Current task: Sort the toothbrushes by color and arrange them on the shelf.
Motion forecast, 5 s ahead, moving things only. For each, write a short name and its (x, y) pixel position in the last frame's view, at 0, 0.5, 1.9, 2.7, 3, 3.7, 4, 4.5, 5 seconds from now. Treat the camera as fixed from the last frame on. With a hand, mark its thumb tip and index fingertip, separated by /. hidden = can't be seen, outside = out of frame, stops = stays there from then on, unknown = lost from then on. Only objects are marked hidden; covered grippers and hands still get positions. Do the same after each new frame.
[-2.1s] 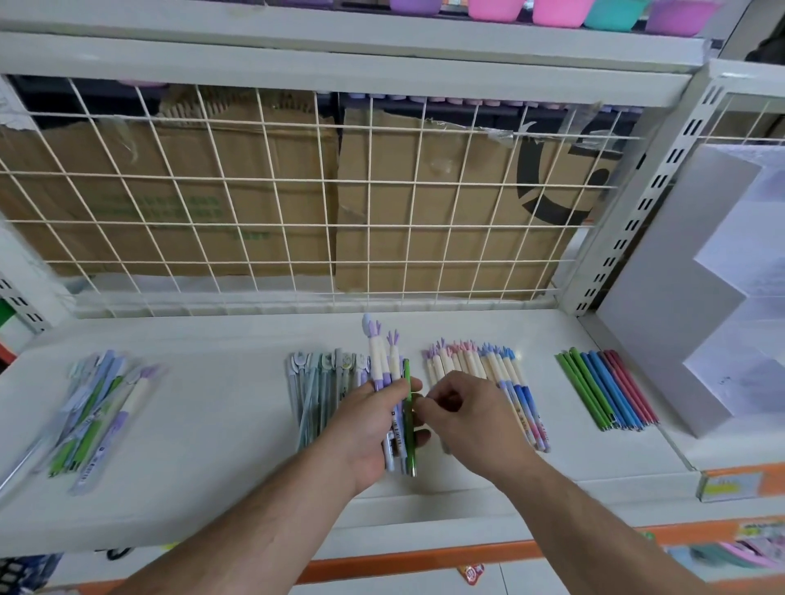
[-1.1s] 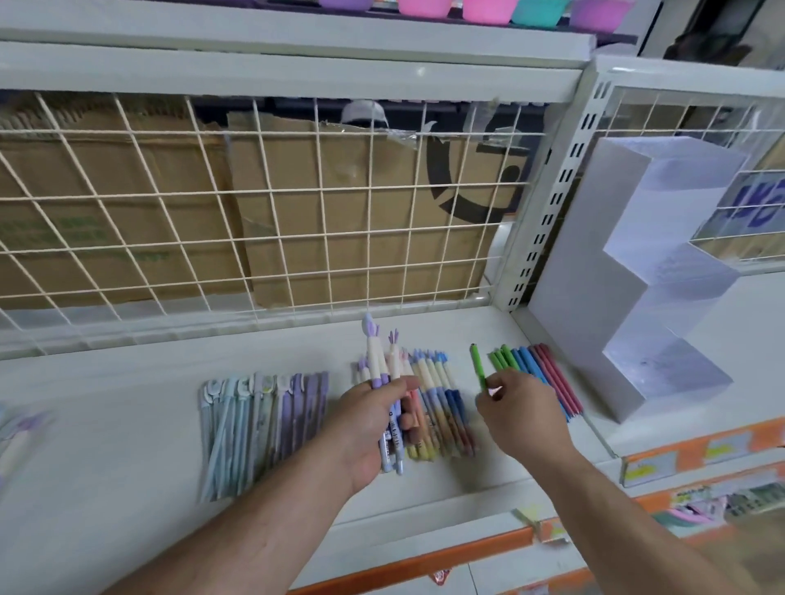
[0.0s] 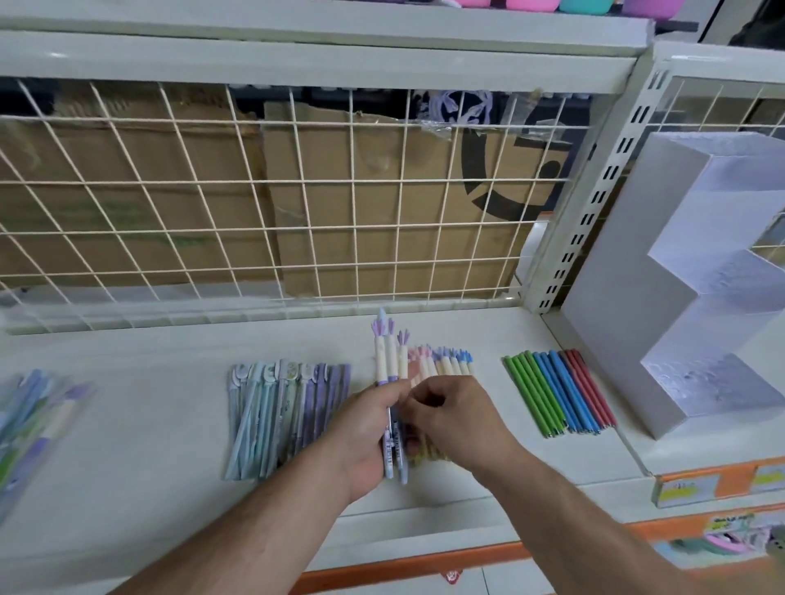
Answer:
purple and cream toothbrush: (404, 399) (392, 409) (377, 410) hidden hidden hidden hidden hidden hidden
purple and cream toothbrush: (394, 399) (340, 401) (403, 398) hidden hidden hidden hidden hidden hidden
purple and cream toothbrush: (383, 399) (329, 402) (321, 407) (336, 407) (318, 406) (206, 427) (241, 413) (381, 406) (385, 402)
pale blue toothbrush: (389, 390) (331, 395) (334, 398) (356, 387) (378, 394) (256, 418) (252, 426) hidden hidden
left hand: (414, 388)/(430, 384) (355, 396)/(370, 398) (341, 385)/(365, 398) (366, 388)/(385, 374) (339, 391)/(354, 406) (217, 416)/(236, 419) (253, 415)/(260, 423) (328, 417)/(343, 395) (346, 421)/(355, 403)
right hand: (398, 404)/(407, 418) (399, 387)/(407, 395) (400, 388)/(408, 397) (350, 408)/(347, 410) (372, 400)/(379, 411) (251, 427)/(265, 421) (254, 423)/(251, 426) (378, 407)/(374, 395) (384, 399)/(380, 406)

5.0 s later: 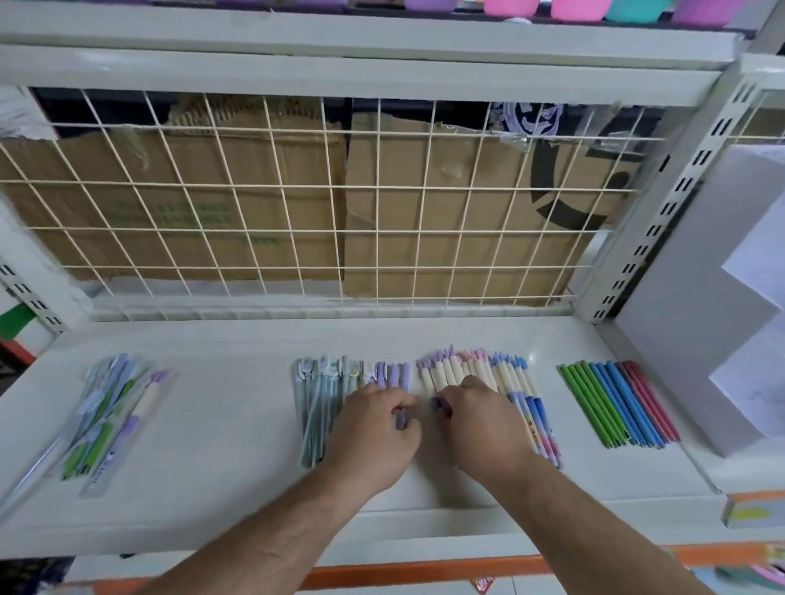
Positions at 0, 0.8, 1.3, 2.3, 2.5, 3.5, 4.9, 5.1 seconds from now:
green toothbrush: (108, 429) (108, 429) (135, 419) (186, 400) (221, 400) (496, 422) hidden (586, 406)
purple and cream toothbrush: (126, 432) (126, 432) (127, 419) (220, 391) (238, 386) (516, 393) (522, 380) (506, 385)
pale grey toothbrush: hidden hidden hidden (192, 380) (212, 375) (487, 394) (508, 385) (488, 397)
periwinkle blue toothbrush: hidden hidden hidden hidden (225, 393) (505, 400) (518, 393) (498, 404)
left hand: (414, 417)/(420, 401) (272, 417)/(275, 383) (136, 420)/(115, 410) (195, 380)/(192, 396) (240, 377)/(252, 378) (523, 392)/(543, 396) (530, 395)/(544, 395) (513, 407)/(525, 407)
right hand: (446, 399)/(441, 406) (311, 415)/(311, 395) (221, 413)/(222, 389) (235, 394)/(237, 377) (257, 395)/(252, 386) (510, 414)/(514, 401) (555, 376)/(552, 389) (516, 391)/(515, 404)

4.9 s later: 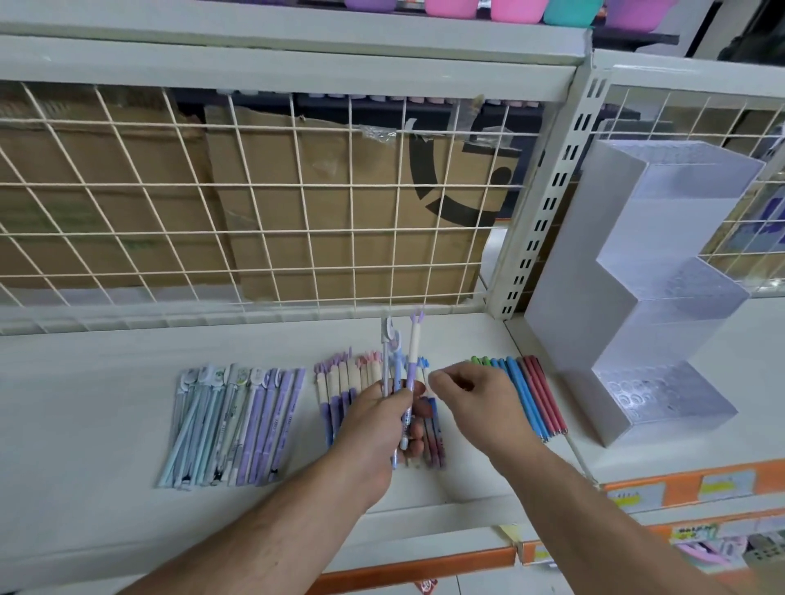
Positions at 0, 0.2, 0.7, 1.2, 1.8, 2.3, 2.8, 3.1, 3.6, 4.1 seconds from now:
purple and cream toothbrush: (410, 380) (388, 387) (360, 391) (358, 400) stops
pale grey toothbrush: (388, 386) (362, 400) (263, 420) (245, 419) (238, 413) (184, 418) (177, 410) (164, 416) (169, 427) hidden
periwinkle blue toothbrush: (397, 395) (373, 407) (276, 421) (265, 425) (260, 420) (240, 413) (244, 412) (231, 414) (206, 421) hidden
left hand: (409, 396)/(423, 395) (386, 410)/(397, 409) (281, 423)/(297, 427) (281, 424)/(286, 429) (266, 411)/(293, 402) (208, 412)/(233, 420) (177, 415)/(171, 441) (174, 414)/(174, 401) (173, 424)/(170, 408) (129, 442)/(136, 417)
right hand: (432, 376)/(427, 389) (387, 393)/(386, 407) (355, 392)/(356, 409) (346, 387)/(351, 404) (249, 437)/(248, 433) (230, 428)/(232, 427) (235, 424)/(238, 420) (226, 426)/(230, 419) (209, 413)/(212, 414) (164, 411)/(180, 391)

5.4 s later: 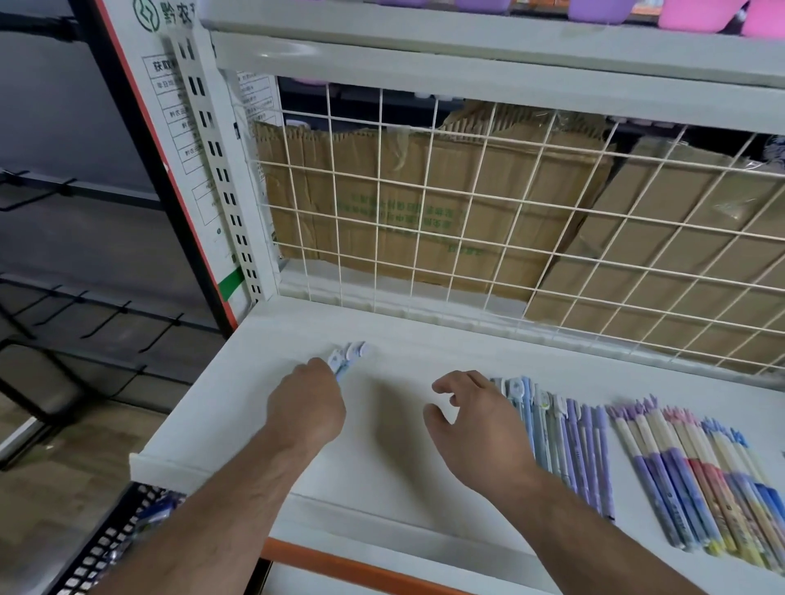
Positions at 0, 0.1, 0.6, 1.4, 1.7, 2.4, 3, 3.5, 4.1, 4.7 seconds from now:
green toothbrush: hidden hidden (487, 413) outside outside outside outside hidden hidden hidden
pale mint toothbrush: hidden hidden hidden (768, 505) outside outside (609, 474) (518, 442) hidden hidden
periwinkle blue toothbrush: (321, 393) (330, 391) (474, 387) (740, 463) (770, 474) outside (571, 456) (459, 441) (467, 462) (444, 459)
pale grey toothbrush: (307, 399) (315, 401) (471, 419) (749, 505) (781, 515) outside (581, 490) (458, 475) (484, 440) (468, 433)
left hand: (325, 386)/(316, 377) (333, 389)/(325, 377) (488, 394)/(498, 400) (776, 474)/(768, 484) outside outside (593, 456)/(614, 466) (476, 450)/(476, 455) (477, 435)/(489, 447) (456, 444)/(476, 446)
right hand: (430, 398)/(432, 382) (429, 400)/(432, 384) (485, 418)/(497, 416) outside outside outside (606, 474)/(620, 473) (533, 435)/(525, 435) (494, 421)/(490, 433) (490, 435)/(486, 432)

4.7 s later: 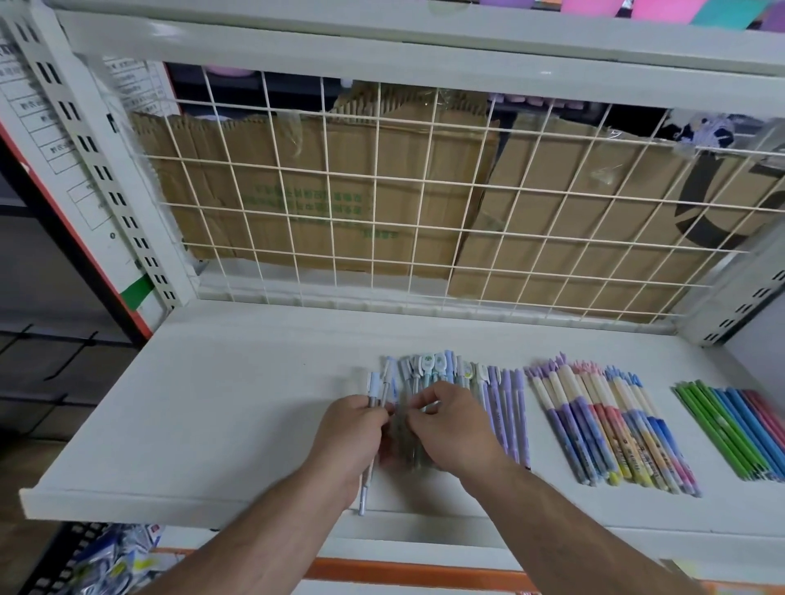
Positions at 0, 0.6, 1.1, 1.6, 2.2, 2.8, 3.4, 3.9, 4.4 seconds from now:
periwinkle blue toothbrush: (369, 439) (384, 426) (396, 419) (394, 409) (395, 418) (390, 414) (369, 410) (359, 400) (383, 392)
pale grey toothbrush: (392, 411) (415, 405) (414, 407) (409, 409) (418, 418) (415, 418) (395, 414) (396, 410) (439, 403)
left hand: (381, 423)/(398, 422) (401, 391)/(405, 406) (402, 384)/(396, 404) (383, 398)/(386, 382) (390, 428)/(379, 413) (382, 409)/(374, 409) (368, 410)/(358, 403) (362, 406)/(364, 414) (376, 400)/(388, 401)
right hand: (414, 410)/(409, 407) (420, 407)/(423, 397) (401, 413)/(412, 417) (405, 401)/(414, 400) (465, 436)/(470, 435) (434, 407)/(428, 422) (413, 414)/(411, 417) (399, 409)/(403, 413) (446, 411)/(442, 418)

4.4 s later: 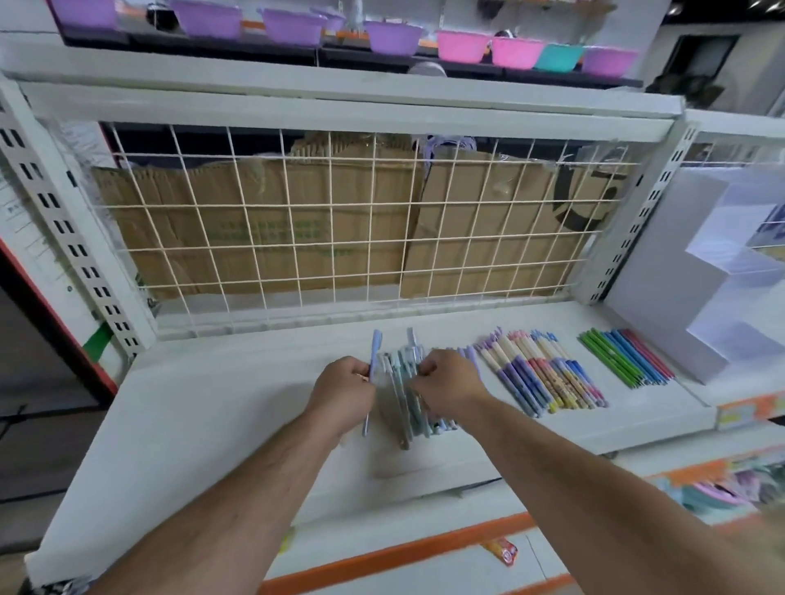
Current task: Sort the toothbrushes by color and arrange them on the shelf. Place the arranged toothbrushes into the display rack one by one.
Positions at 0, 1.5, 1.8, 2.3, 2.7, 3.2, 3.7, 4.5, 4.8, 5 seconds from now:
periwinkle blue toothbrush: (370, 382) (760, 364) (756, 292) (750, 190) (758, 139) (734, 123) (718, 145) (718, 159) stops
pale grey toothbrush: (418, 379) outside (782, 302) (765, 199) (764, 153) (755, 118) (737, 123) (746, 123) (739, 121) (729, 129)
left hand: (366, 390)/(376, 388) (751, 368)/(770, 366) (753, 297)/(767, 292) (744, 192)/(764, 186) (753, 144)/(766, 136) (727, 129)/(737, 120) (704, 145)/(716, 147) (707, 162)/(717, 164) (709, 162)/(716, 164) (706, 159)/(715, 155)
right hand: (425, 384)/(423, 390) outside (779, 301)/outside (765, 194)/(764, 201) (766, 148)/(762, 156) (760, 113)/(755, 121) (740, 117)/(737, 125) (749, 118)/(744, 126) (741, 117)/(738, 124) (731, 124)/(727, 131)

